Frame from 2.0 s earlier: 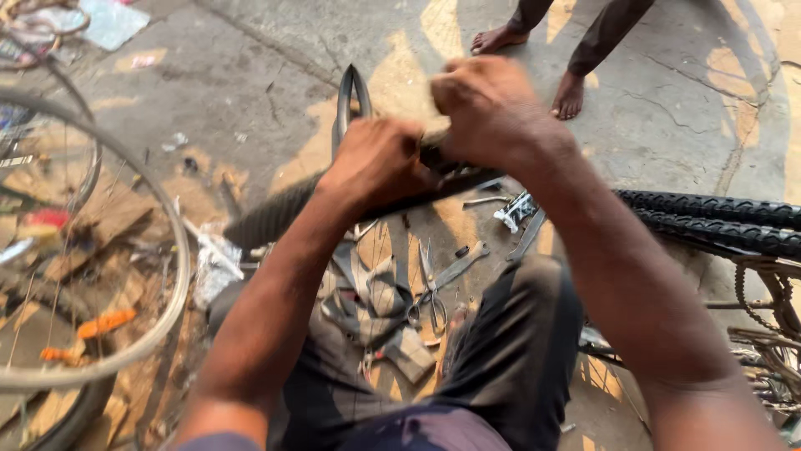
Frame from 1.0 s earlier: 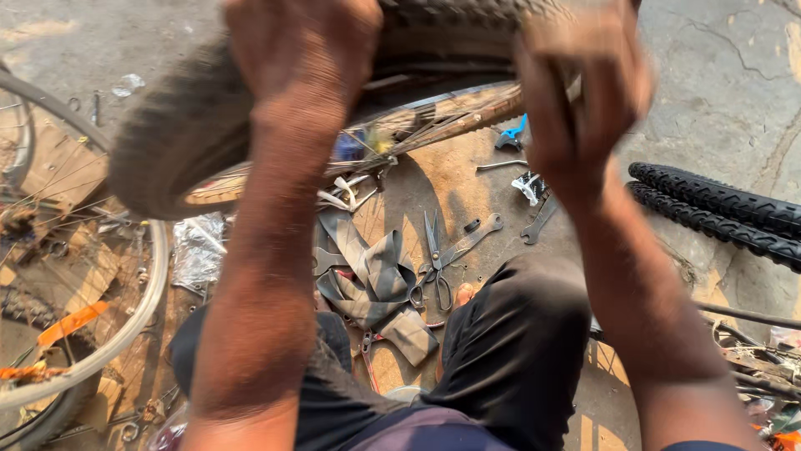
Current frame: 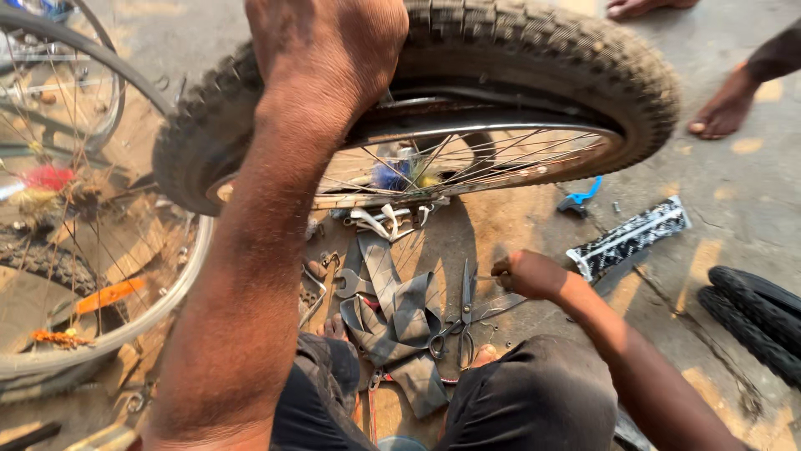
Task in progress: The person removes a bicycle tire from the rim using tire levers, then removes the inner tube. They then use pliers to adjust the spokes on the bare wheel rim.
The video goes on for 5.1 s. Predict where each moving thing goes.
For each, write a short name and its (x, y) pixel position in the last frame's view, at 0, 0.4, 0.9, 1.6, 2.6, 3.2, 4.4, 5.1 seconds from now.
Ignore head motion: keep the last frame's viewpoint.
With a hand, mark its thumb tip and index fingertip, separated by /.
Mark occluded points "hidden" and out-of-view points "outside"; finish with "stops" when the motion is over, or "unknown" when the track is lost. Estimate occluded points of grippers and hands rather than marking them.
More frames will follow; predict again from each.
knobby black bicycle tire: (419, 110) (403, 114) (395, 119) (397, 127) (384, 127) (382, 136) (344, 166) (361, 166)
spoked bicycle wheel rim: (406, 182) (397, 184) (394, 186) (394, 186) (387, 187) (386, 192) (345, 248) (364, 236)
black rubber inner tube: hidden (472, 170) (465, 169) (470, 175) (461, 173) (463, 176) (350, 74) (375, 68)
curved metal tire lever: (493, 277) (536, 170) (515, 174) (546, 179) (546, 173) (546, 185) (463, 199) (380, 226)
flat metal tire lever: hidden outside outside outside outside (315, 17) (297, 370) hidden
right hand: (506, 273)/(500, 269) (570, 194)/(558, 160) (524, 193)/(528, 179) (575, 199)/(562, 167) (561, 206)/(556, 165) (548, 203)/(555, 179) (467, 212)/(482, 191) (406, 71)/(445, 84)

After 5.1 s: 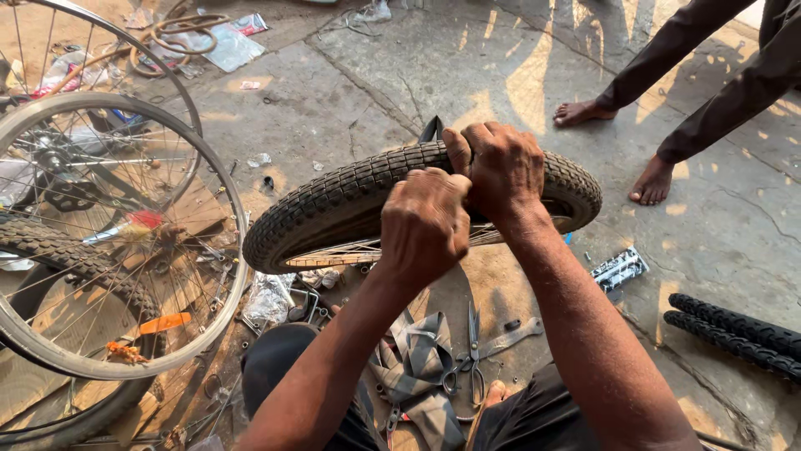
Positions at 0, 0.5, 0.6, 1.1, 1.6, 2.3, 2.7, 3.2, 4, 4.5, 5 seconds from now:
knobby black bicycle tire: (419, 188) (416, 200) (415, 199) (411, 162) (404, 166) (460, 175) (457, 189) (492, 219) (450, 191) (444, 188) (464, 186)
spoked bicycle wheel rim: (419, 236) (410, 246) (403, 242) (416, 220) (394, 211) (418, 193) (409, 203) (413, 222) (398, 187) (400, 196) (408, 208)
black rubber inner tube: (432, 130) (428, 137) (430, 134) (479, 225) (471, 229) (462, 234) (487, 155) (458, 195) (503, 202) (421, 206) (434, 209)
curved metal tire lever: (440, 217) (405, 232) (396, 229) hidden hidden hidden hidden hidden hidden hidden hidden
left hand: (460, 215)/(466, 196) (474, 225)/(464, 227) (469, 221)/(457, 229) (443, 180)/(427, 187) (450, 207)/(432, 216) (425, 121)/(400, 99) (434, 146)/(389, 112) (479, 212)/(406, 162) (418, 209)/(414, 203) (443, 256)/(447, 258) (463, 262)/(465, 269)
right hand: (447, 134)/(467, 144) (456, 149)/(468, 162) (450, 143)/(467, 162) (454, 118)/(461, 117) (438, 166)/(463, 134) (531, 242)/(531, 236) (491, 281)/(488, 250) (541, 182)/(518, 174) (459, 258)/(464, 229) (436, 192)/(453, 166) (468, 246)/(520, 187)

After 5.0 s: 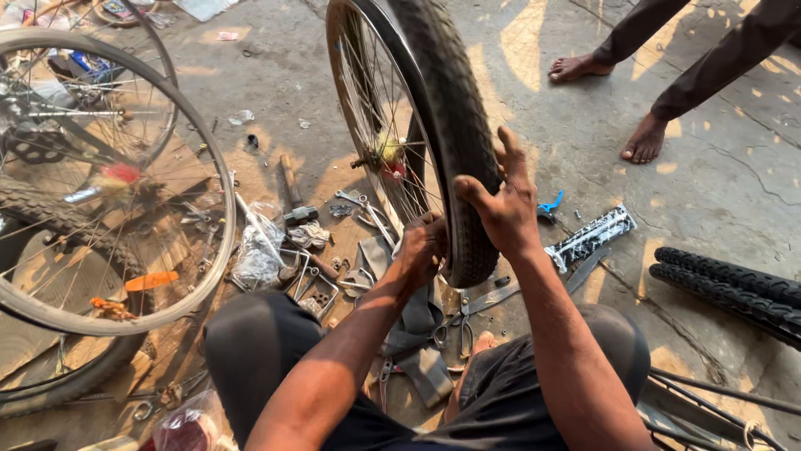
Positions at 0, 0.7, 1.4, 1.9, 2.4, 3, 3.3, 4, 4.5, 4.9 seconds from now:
knobby black bicycle tire: (448, 125) (438, 107) (451, 106) (457, 108) (467, 108) (468, 106) (461, 104) stops
spoked bicycle wheel rim: (390, 153) (391, 135) (396, 131) (400, 133) (409, 131) stops
black rubber inner tube: (417, 150) (413, 116) (421, 109) (426, 109) (439, 106) (436, 102) stops
left hand: (446, 211)/(448, 219) (431, 167)/(436, 161) (445, 169)/(453, 158) (448, 168)/(456, 166) (451, 165)/(463, 169) (454, 165)/(464, 165) (453, 160)/(464, 173) (450, 163)/(465, 178) (452, 168)/(461, 166) (451, 167)/(464, 173)
right hand: (451, 187)/(504, 127) (447, 145)/(478, 117) (459, 141)/(496, 117) (465, 147)/(496, 128) (474, 143)/(503, 131) (474, 145)/(499, 138) (472, 145)/(498, 134) (467, 145)/(493, 131) (475, 141)/(500, 130) (468, 144)/(495, 129)

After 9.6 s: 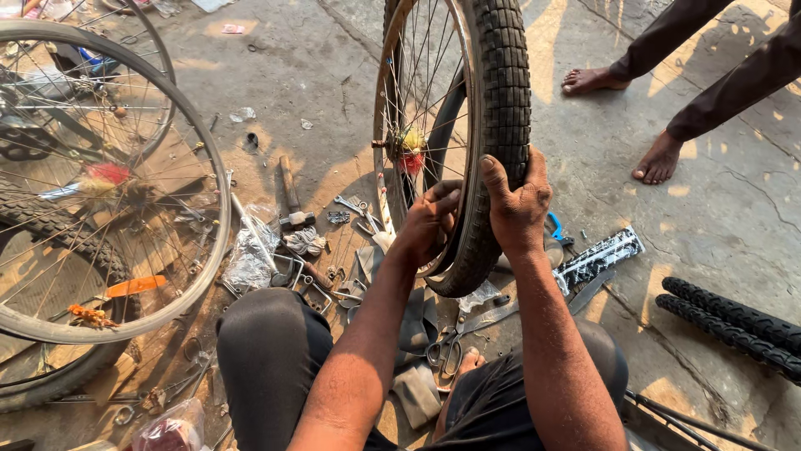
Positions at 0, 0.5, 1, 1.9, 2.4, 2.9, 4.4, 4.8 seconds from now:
knobby black bicycle tire: (478, 125) (477, 128) (469, 128) (473, 125) (472, 139) (479, 131) (476, 146) (473, 139)
left hand: (460, 180)/(469, 187) (454, 185)/(468, 191) (448, 192)/(456, 187) (452, 183)/(463, 194) (450, 190)/(459, 196) (459, 187)/(471, 192) (455, 193)/(471, 196) (447, 184)/(465, 193)
right hand: (484, 163)/(506, 151) (471, 168)/(505, 150) (460, 176)/(501, 145) (467, 176)/(500, 147) (461, 182)/(501, 151) (473, 178)/(507, 153) (465, 181)/(501, 151) (464, 181)/(501, 149)

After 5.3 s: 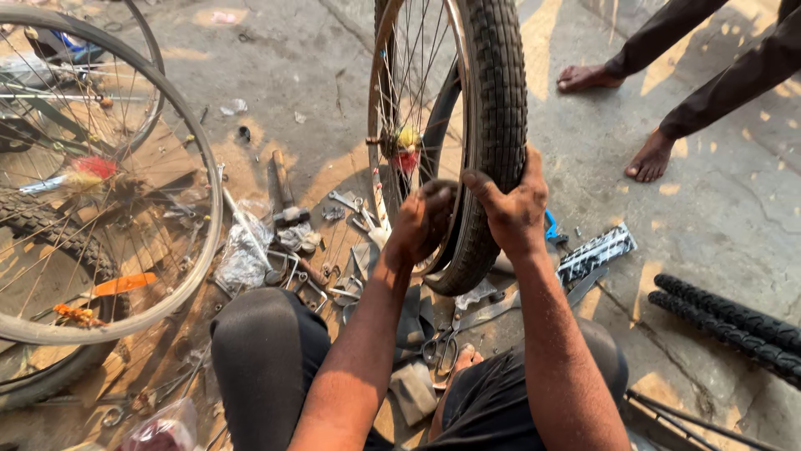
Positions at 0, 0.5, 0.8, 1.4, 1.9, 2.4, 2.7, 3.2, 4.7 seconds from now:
knobby black bicycle tire: (473, 125) (486, 123) (511, 139) (489, 161) (498, 149) (494, 140) (495, 145) (492, 134) (527, 156)
spoked bicycle wheel rim: (409, 142) (414, 140) (428, 146) (413, 148) (418, 146) (417, 144) (420, 145) (418, 144) (293, 136)
black rubber inner tube: (438, 115) (442, 112) (454, 118) (436, 133) (442, 130) (437, 130) (439, 132) (448, 120) (520, 127)
left hand: (447, 186)/(456, 191) (461, 180)/(470, 188) (484, 185)/(492, 199) (461, 190)/(473, 191) (466, 179)/(476, 191) (403, 256)/(401, 267) (451, 301)/(440, 308) (439, 186)/(442, 192) (248, 178)/(222, 173)
right hand: (467, 175)/(502, 147) (485, 166)/(552, 132) (501, 178)/(550, 138) (476, 183)/(543, 129) (482, 182)/(541, 129) (483, 181)/(538, 122) (483, 181)/(537, 122) (481, 179)/(532, 119) (554, 179)/(596, 120)

